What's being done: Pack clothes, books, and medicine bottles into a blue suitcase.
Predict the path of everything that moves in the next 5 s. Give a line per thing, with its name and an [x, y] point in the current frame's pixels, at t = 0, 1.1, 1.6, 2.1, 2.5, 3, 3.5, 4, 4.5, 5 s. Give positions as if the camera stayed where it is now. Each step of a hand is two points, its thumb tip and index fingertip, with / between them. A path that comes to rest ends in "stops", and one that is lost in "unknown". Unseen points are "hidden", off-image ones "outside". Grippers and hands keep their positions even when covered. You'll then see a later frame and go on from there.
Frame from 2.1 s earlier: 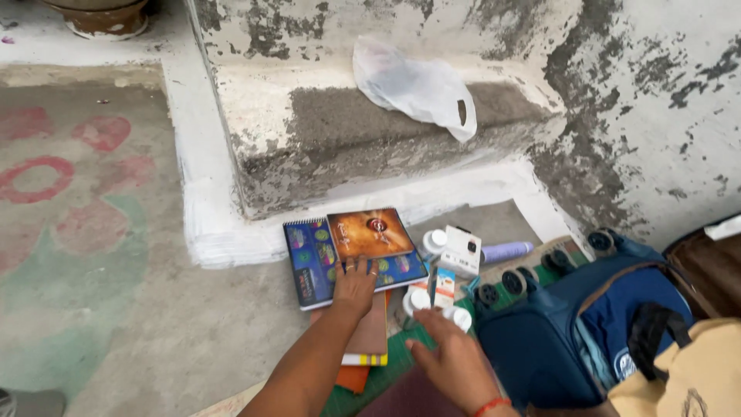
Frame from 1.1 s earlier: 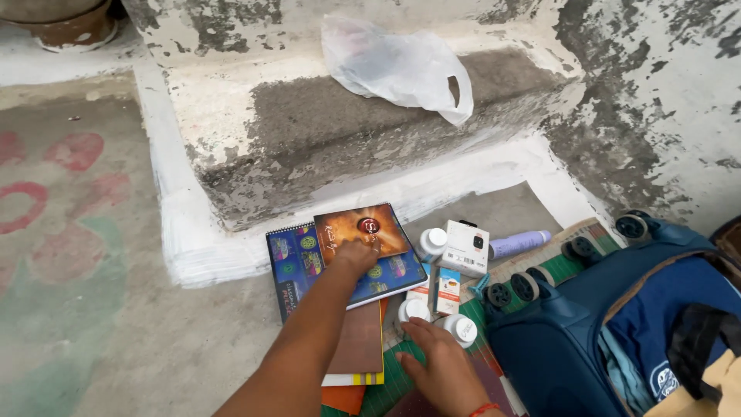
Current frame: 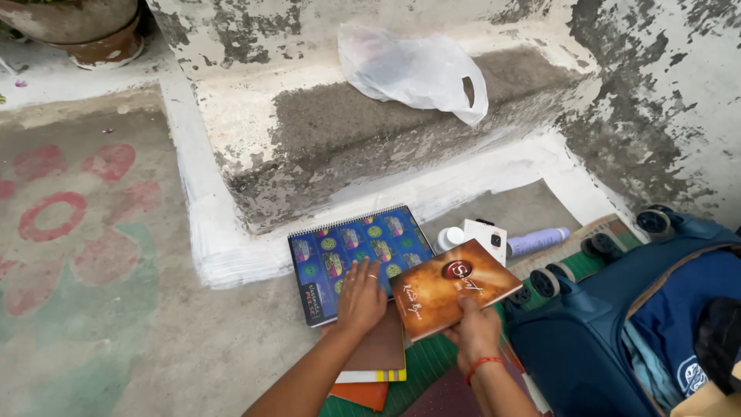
orange-gold book "The Secret": [455, 288] [680, 370] [647, 341] [667, 352] [652, 312] [695, 407] outside outside stops
beige printed tote bag: [716, 400] [716, 400] outside outside outside outside stops
left hand: [383, 286]/[378, 263] [722, 378]/[723, 350] [719, 361]/[707, 327] outside outside outside outside outside [414, 300]/[416, 266] [398, 281]/[394, 260]
right hand: [464, 296]/[462, 296] outside outside outside outside outside outside outside outside/[657, 392] [549, 368]/[589, 322]

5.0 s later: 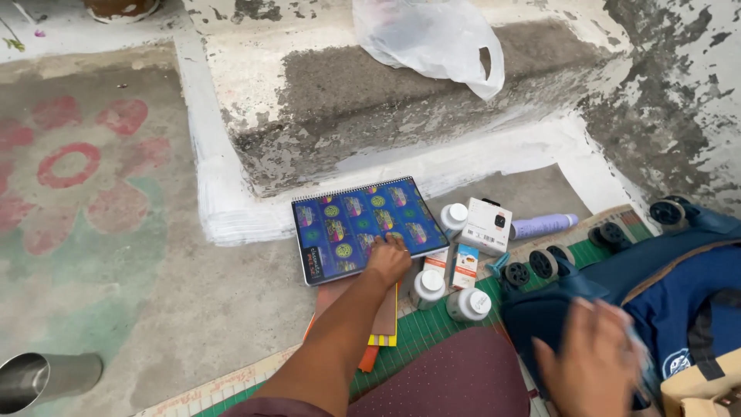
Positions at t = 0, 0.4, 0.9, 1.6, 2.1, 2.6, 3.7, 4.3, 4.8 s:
blue patterned spiral notebook: [367, 228] [356, 246] [380, 218] outside outside outside outside outside outside
left hand: [396, 257]/[393, 237] [376, 270]/[378, 259] [312, 250]/[334, 223] [707, 334]/[727, 305] outside/[717, 401] [723, 390]/[704, 373] [731, 403]/[709, 375] outside outside
right hand: [536, 343]/[579, 301] [401, 269]/[396, 244] [416, 240]/[410, 218] outside outside outside outside outside outside

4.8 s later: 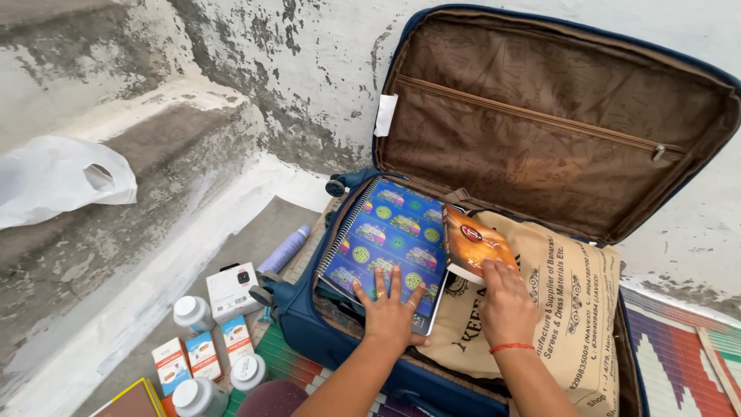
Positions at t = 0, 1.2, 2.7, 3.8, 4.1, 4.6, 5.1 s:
orange-gold book "The Secret": [478, 247] [465, 266] [487, 267] [485, 262] [487, 271] [479, 268] [491, 266]
left hand: [426, 348]/[422, 284] [429, 346]/[413, 281] [429, 334]/[410, 277] [420, 336]/[405, 275] stops
right hand: [498, 288]/[488, 262] [475, 299]/[460, 268] [482, 288]/[479, 262] [476, 298]/[474, 261] [470, 263]/[482, 260] [458, 248]/[488, 231] [453, 260]/[456, 253]

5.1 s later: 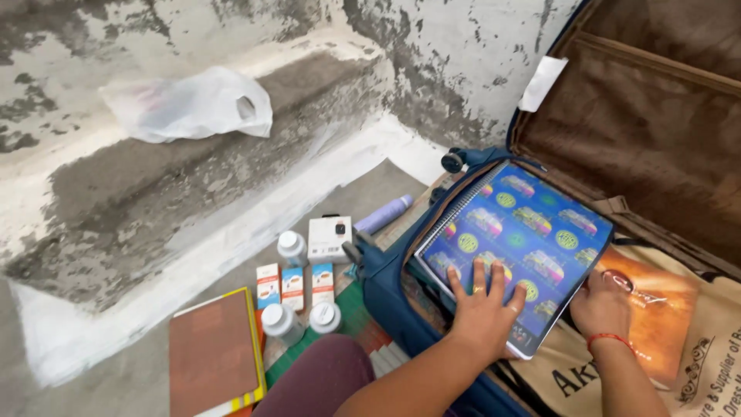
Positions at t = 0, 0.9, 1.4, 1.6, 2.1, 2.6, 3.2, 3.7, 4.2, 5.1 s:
brown notebook: [213, 353] [213, 353] [216, 352] [209, 353] [210, 312] [374, 264] [659, 321] [664, 321] [683, 323] [683, 323]
left hand: [522, 358]/[520, 283] [230, 384]/[208, 355] [228, 374]/[176, 348] [224, 367]/[188, 364] [188, 317]/[183, 312] [362, 294]/[351, 256] [498, 402]/[488, 331] [495, 407]/[481, 326] [430, 360]/[414, 295] outside/[251, 365]
right hand: [580, 287]/[586, 280] [229, 394]/[217, 367] [238, 397]/[230, 374] [236, 401]/[227, 376] [222, 398]/[212, 337] [366, 307]/[360, 274] [658, 367]/[642, 326] [603, 357]/[606, 316] [451, 303]/[441, 273] outside/[269, 374]

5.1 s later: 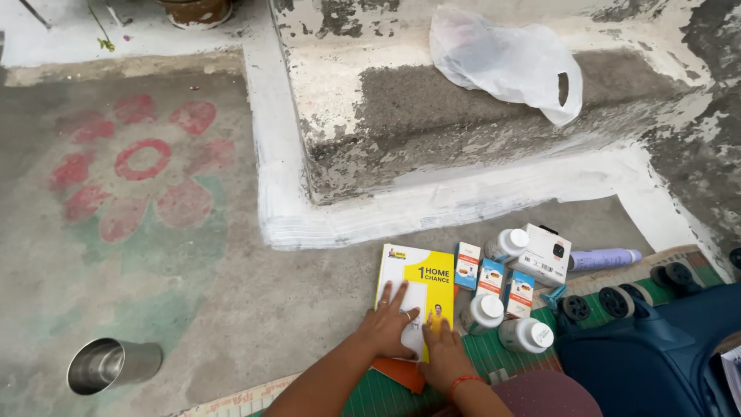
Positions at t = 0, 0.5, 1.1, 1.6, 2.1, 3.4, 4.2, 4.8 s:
yellow and white diary: [415, 301] [419, 306] [473, 268] [530, 285] outside outside outside outside
plain orange notebook: [399, 373] [399, 373] [412, 333] [433, 309] [592, 300] outside outside outside
left hand: [404, 365]/[418, 310] [416, 354]/[420, 308] [418, 330]/[376, 305] [424, 288]/[401, 276] [546, 250]/[511, 233] outside outside outside
right hand: [421, 367]/[427, 325] [426, 337]/[452, 322] [507, 293]/[494, 306] [576, 323]/[552, 328] outside outside outside outside

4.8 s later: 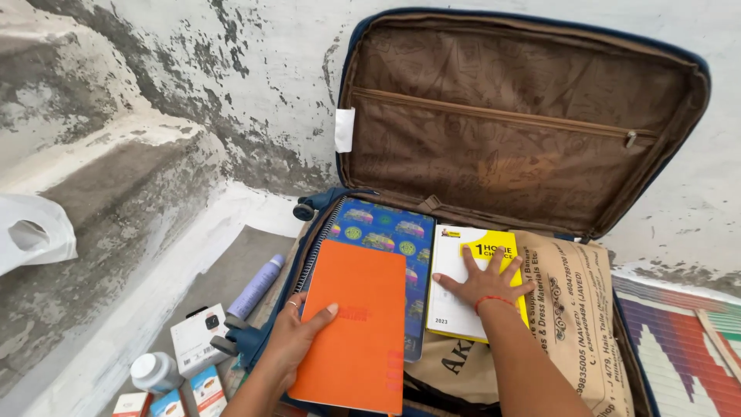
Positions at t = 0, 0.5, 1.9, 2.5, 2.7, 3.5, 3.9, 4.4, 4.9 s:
plain orange notebook: [352, 327] [366, 270] [374, 242] [372, 248] [363, 253] [358, 256] stops
left hand: [335, 303]/[321, 294] [352, 256]/[342, 245] [360, 309]/[367, 252] [352, 289]/[355, 269] [341, 302]/[343, 278] [218, 338]/[218, 322] [227, 344]/[223, 322] [231, 342]/[234, 327] [222, 347]/[225, 308]
right hand: [435, 278]/[467, 249] [431, 273]/[464, 245] [361, 320]/[379, 251] [363, 316]/[360, 280] [335, 329]/[341, 289] [257, 372]/[244, 323] [256, 368]/[241, 320] [258, 365]/[240, 322] [261, 364]/[241, 322]

